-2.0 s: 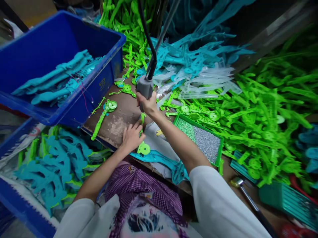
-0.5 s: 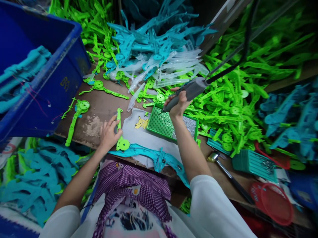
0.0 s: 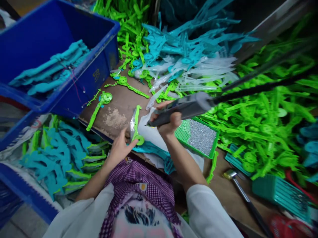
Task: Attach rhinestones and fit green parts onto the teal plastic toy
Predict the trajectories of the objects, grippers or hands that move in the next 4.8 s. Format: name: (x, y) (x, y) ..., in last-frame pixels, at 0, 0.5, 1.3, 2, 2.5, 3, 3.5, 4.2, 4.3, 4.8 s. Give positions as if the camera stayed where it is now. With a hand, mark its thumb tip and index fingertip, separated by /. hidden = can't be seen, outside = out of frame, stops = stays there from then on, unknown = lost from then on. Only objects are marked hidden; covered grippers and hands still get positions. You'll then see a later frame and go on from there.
grey electric screwdriver: (180, 110) (153, 102) (165, 94) (176, 105) (159, 101) (151, 102) (171, 97) (221, 97) stops
left hand: (135, 139)/(127, 126) (138, 140)/(129, 125) (137, 140)/(129, 126) (141, 131)/(136, 124) (141, 131)/(138, 126) (140, 131)/(137, 126) (141, 131)/(138, 126) (141, 140)/(142, 137) (141, 139)/(142, 137) (142, 137)/(141, 137)
right hand: (172, 112)/(158, 108) (138, 106)/(135, 108) (153, 96)/(147, 102) (170, 109)/(161, 110) (147, 105)/(142, 108) (137, 107)/(137, 113) (161, 97)/(151, 98) (215, 97)/(203, 98) (216, 96)/(203, 97) (217, 98)/(204, 98)

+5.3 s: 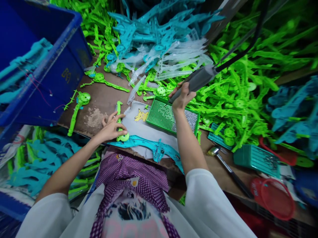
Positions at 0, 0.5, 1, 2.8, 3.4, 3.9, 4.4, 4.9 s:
grey electric screwdriver: (195, 81) (193, 82) (198, 108) (109, 126) (212, 48) stops
teal plastic toy bow body: (158, 149) (158, 149) (158, 149) (159, 148) (137, 132) (133, 129) stops
green plastic arm with disc: (120, 122) (120, 123) (121, 124) (119, 117) (99, 111) (96, 103) stops
left hand: (127, 132)/(125, 132) (126, 133)/(125, 132) (127, 134)/(126, 132) (123, 130)/(128, 126) (105, 117)/(104, 118) (124, 144)/(128, 140) (127, 148)/(132, 150) (128, 142)/(132, 145)
right hand: (187, 83)/(176, 84) (186, 83)/(176, 85) (184, 114)/(162, 105) (102, 132)/(106, 127) (153, 128)/(156, 120) (154, 157)/(152, 160) (132, 153)/(123, 156) (186, 174)/(178, 175)

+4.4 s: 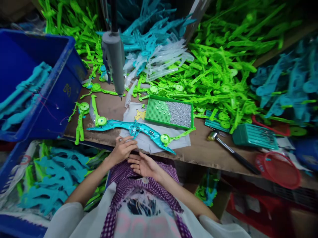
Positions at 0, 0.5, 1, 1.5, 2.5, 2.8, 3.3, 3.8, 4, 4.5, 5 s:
teal plastic toy bow body: (134, 129) (136, 127) (141, 127) stops
green plastic arm with disc: (176, 137) (176, 137) (201, 132) (188, 135) (194, 140) (194, 140) (195, 140) (198, 140) (202, 139) (194, 141) (185, 141)
left hand: (132, 146)/(137, 148) (132, 141)/(136, 143) (189, 148)/(191, 146) (186, 133)/(183, 134) (194, 141)/(195, 141) (195, 141)/(195, 142) (195, 140)/(194, 141) (194, 141)/(193, 142) (192, 142)/(192, 144) (180, 142)/(181, 130) (185, 140)/(189, 136)
right hand: (137, 151)/(130, 156) (190, 158)/(183, 162) (181, 143)/(179, 149) (195, 136)/(191, 130) (196, 142)/(194, 142) (198, 142)/(197, 141) (197, 141)/(194, 141) (195, 143)/(193, 142) (195, 145)/(193, 144) (197, 143)/(194, 143) (192, 141)/(189, 140)

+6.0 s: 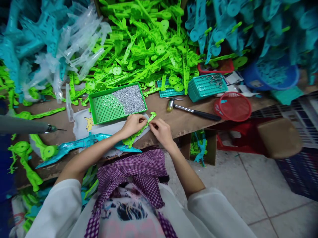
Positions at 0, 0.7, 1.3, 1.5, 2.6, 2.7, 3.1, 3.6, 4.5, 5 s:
green plastic arm with disc: (140, 131) (140, 131) (139, 130) (140, 130) (140, 131) (140, 131) (139, 131) (147, 122) (139, 132) (140, 132)
left hand: (146, 121)/(148, 122) (146, 124)/(149, 122) (146, 119)/(146, 120) (146, 118)/(145, 119) (146, 119)/(146, 120) (146, 119)/(146, 121) (146, 121)/(146, 122) (147, 127)/(147, 127) (137, 133)/(137, 134) (139, 132)/(137, 133)

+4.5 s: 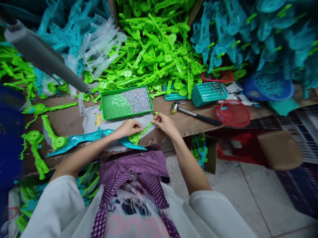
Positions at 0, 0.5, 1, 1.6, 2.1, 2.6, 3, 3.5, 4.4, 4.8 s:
right hand: (152, 121)/(155, 120) (152, 121)/(154, 120) (152, 121)/(155, 121) (152, 121)/(154, 121) (150, 127)/(147, 125) (148, 129)/(146, 128) (148, 129)/(145, 127) (145, 133)/(145, 131) (145, 133)/(143, 132) (145, 131)/(143, 128)

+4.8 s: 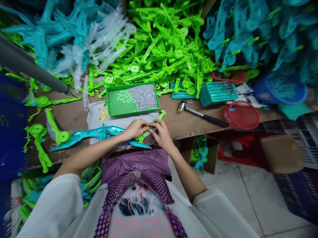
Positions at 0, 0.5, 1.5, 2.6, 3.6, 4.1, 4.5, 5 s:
left hand: (148, 128)/(149, 129) (148, 129)/(151, 128) (142, 131)/(149, 132) (147, 132)/(149, 133) (147, 133)/(147, 131) (140, 134)/(140, 134) (140, 139)/(143, 138) (139, 142)/(143, 139)

